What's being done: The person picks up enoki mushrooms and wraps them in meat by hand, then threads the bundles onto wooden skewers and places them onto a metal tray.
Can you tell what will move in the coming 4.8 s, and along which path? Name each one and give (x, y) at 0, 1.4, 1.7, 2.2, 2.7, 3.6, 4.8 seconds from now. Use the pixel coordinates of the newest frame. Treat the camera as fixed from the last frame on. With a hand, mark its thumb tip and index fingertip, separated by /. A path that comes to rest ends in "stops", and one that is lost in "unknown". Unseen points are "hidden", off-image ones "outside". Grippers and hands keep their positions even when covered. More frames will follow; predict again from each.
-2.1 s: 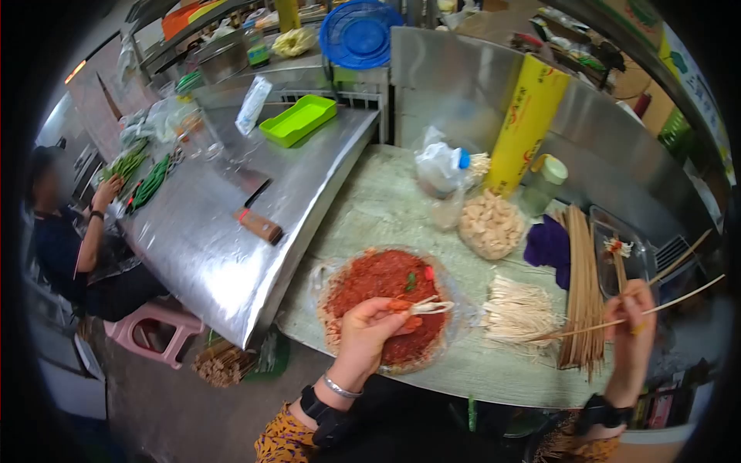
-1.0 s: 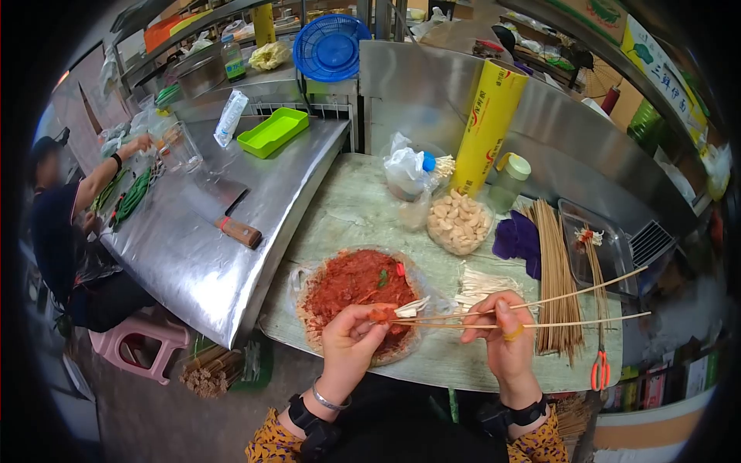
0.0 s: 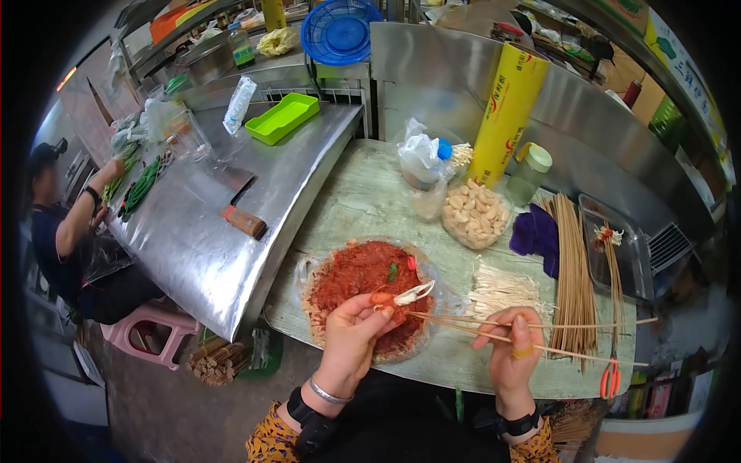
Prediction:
meat-wrapped enoki bundle: (399, 299) (393, 295) (386, 291) (382, 282) (616, 211) (607, 233) (607, 233)
pair of wooden skewers: (533, 336) (476, 388) (447, 388) (509, 371) (636, 280) (615, 285) (615, 285)
left hand: (387, 310)/(387, 297) (385, 314)/(380, 296) (378, 312)/(378, 295) (351, 299)/(346, 280) (341, 300)/(338, 275) (358, 300)/(361, 284) (362, 304)/(370, 292)
right hand: (523, 318)/(502, 319) (450, 369)/(449, 356) (419, 368)/(422, 355) (436, 339)/(434, 331) (640, 280)/(634, 269) (485, 303)/(484, 291) (508, 295)/(512, 294)

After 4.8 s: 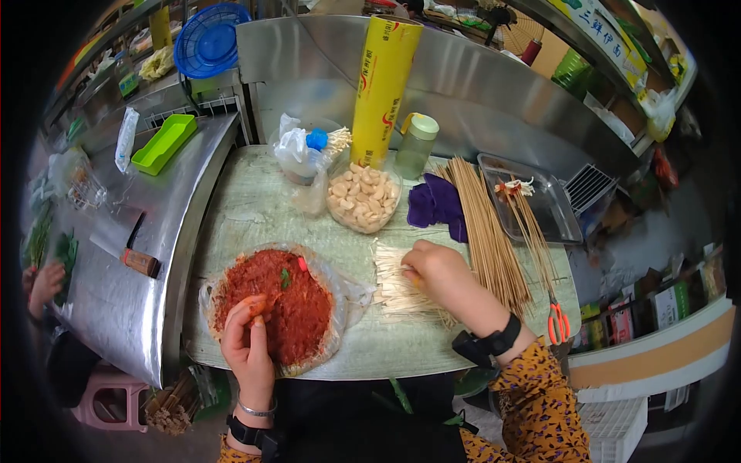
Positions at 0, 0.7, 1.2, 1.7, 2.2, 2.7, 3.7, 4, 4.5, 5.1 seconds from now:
small bunch of enoki mushrooms: hidden (394, 257) (439, 248) (492, 229) (425, 267) (422, 262) (471, 284) (382, 316) (323, 320) (336, 333)
left hand: (257, 320)/(260, 306) (256, 320)/(259, 311) (257, 321)/(258, 311) (256, 322)/(259, 311) (258, 320)/(261, 310) (257, 322)/(260, 310) (290, 327)/(286, 305) (357, 341)/(355, 318) (304, 326)/(301, 310) (320, 347)/(318, 332)
right hand: (410, 273)/(415, 271) (393, 257)/(394, 249) (435, 243)/(438, 234) (517, 209)/(519, 206) (414, 264)/(412, 249) (410, 255)/(415, 249) (446, 301)/(448, 290) (369, 335)/(369, 326) (325, 332)/(319, 318) (337, 336)/(334, 326)

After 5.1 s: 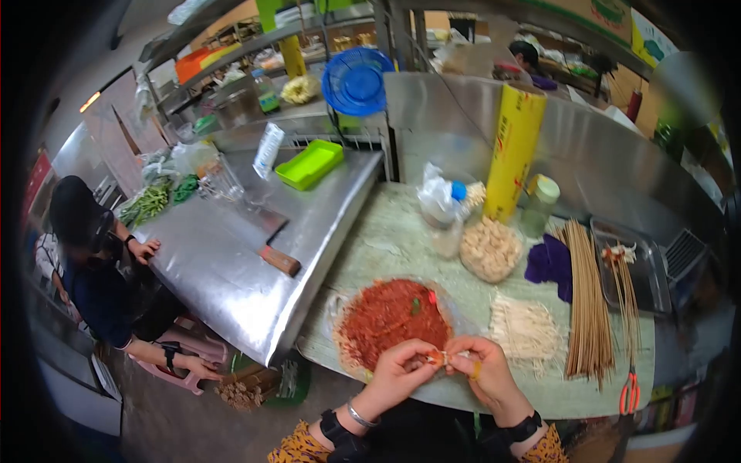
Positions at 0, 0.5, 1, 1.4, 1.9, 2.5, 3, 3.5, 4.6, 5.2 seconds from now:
small bunch of enoki mushrooms: (452, 358) (481, 380) (482, 379) (481, 379) (481, 379) (482, 378) (482, 380) (479, 379) (479, 380) (456, 379)
slice of red marinated meat: hidden hidden hidden hidden hidden hidden (369, 297) (375, 319) (379, 306) (412, 336)
left hand: (434, 366)/(437, 354) (373, 325)/(369, 318) (386, 301)/(387, 292) (386, 290)/(384, 285) (382, 293)/(381, 290) (384, 292)/(386, 287) (362, 288)/(364, 294) (370, 322)/(379, 306) (376, 310)/(381, 306) (405, 331)/(416, 333)
right hand: (452, 359)/(451, 351) (478, 384)/(482, 379) (480, 383)/(485, 378) unknown

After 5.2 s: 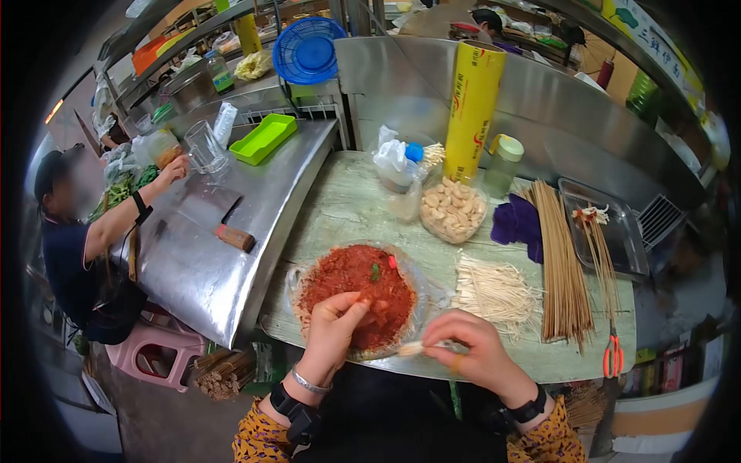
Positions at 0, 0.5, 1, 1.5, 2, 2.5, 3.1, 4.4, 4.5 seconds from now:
small bunch of enoki mushrooms: (421, 346) (401, 323) (395, 302) (397, 303) (376, 277) (385, 289) (391, 297) (383, 288) (376, 283)
slice of red marinated meat: (370, 303) (385, 321) (377, 308) (377, 308) (365, 295) (369, 298) (374, 301) (372, 304) (367, 300)
pair of wooden skewers: hidden hidden hidden (576, 268) (530, 267) (487, 323) (481, 283) (518, 302) (496, 316)
left hand: (363, 298)/(375, 300) (384, 329)/(386, 317) (371, 314)/(373, 303) (373, 314)/(375, 303) (359, 295)/(359, 284) (364, 303)/(366, 289) (370, 311)/(374, 298) (365, 306)/(371, 292) (360, 303)/(365, 288)
right hand: (436, 350)/(437, 342) (407, 329)/(409, 320) (562, 264)/(568, 262) (577, 268)/(577, 269) (523, 274)/(522, 269) (427, 329)/(417, 334) (467, 271)/(449, 281) (490, 286)/(470, 297) (488, 300)/(466, 308)

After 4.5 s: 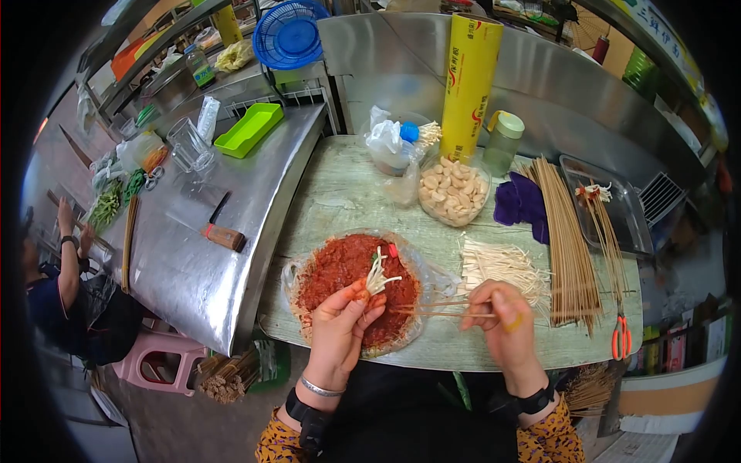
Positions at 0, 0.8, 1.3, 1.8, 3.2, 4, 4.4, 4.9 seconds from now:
small bunch of enoki mushrooms: (377, 275) (366, 270) (370, 267) (339, 260) hidden hidden hidden hidden
slice of red marinated meat: (368, 295) (360, 293) (363, 290) (334, 284) hidden hidden hidden hidden
pair of wooden skewers: (509, 308) (452, 386) (441, 376) (469, 327) hidden hidden hidden hidden
left hand: (361, 299)/(366, 282) (352, 296)/(355, 279) (352, 292)/(351, 277) (331, 283)/(307, 260) (329, 290)/(331, 270) (332, 292)/(335, 276) stops
right hand: (500, 291)/(477, 300) (413, 353)/(404, 340) (384, 323)/(378, 312) (465, 325)/(450, 320) (479, 267)/(487, 258) (484, 263)/(486, 250) (489, 257)/(492, 249) (489, 250)/(483, 235)

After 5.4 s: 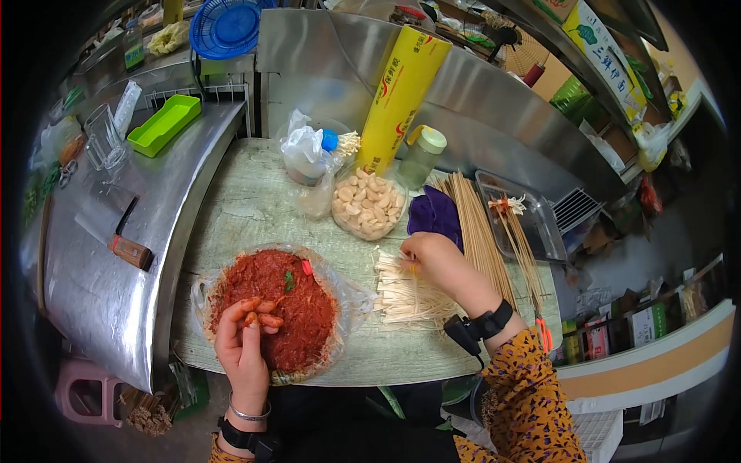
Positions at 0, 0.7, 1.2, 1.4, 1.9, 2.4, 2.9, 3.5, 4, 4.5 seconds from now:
small bunch of enoki mushrooms: hidden (413, 275) (428, 268) (436, 268) (460, 254) (470, 219) (419, 320) (379, 315) (394, 303) (416, 310)
left hand: (251, 318)/(252, 302) (253, 318)/(255, 303) (254, 318)/(255, 304) (252, 318)/(254, 304) (254, 318)/(256, 305) (258, 322)/(257, 307) (337, 335)/(348, 304) (358, 325)/(361, 310) (372, 305)/(377, 295) (387, 315)/(386, 305)
right hand: (409, 264)/(413, 258) (410, 272)/(411, 263) (427, 262)/(424, 255) (439, 260)/(437, 254) (471, 243)/(470, 235) (491, 213)/(492, 206) (436, 313)/(430, 306) (387, 326)/(388, 316) (394, 340)/(383, 311) (407, 322)/(405, 294)

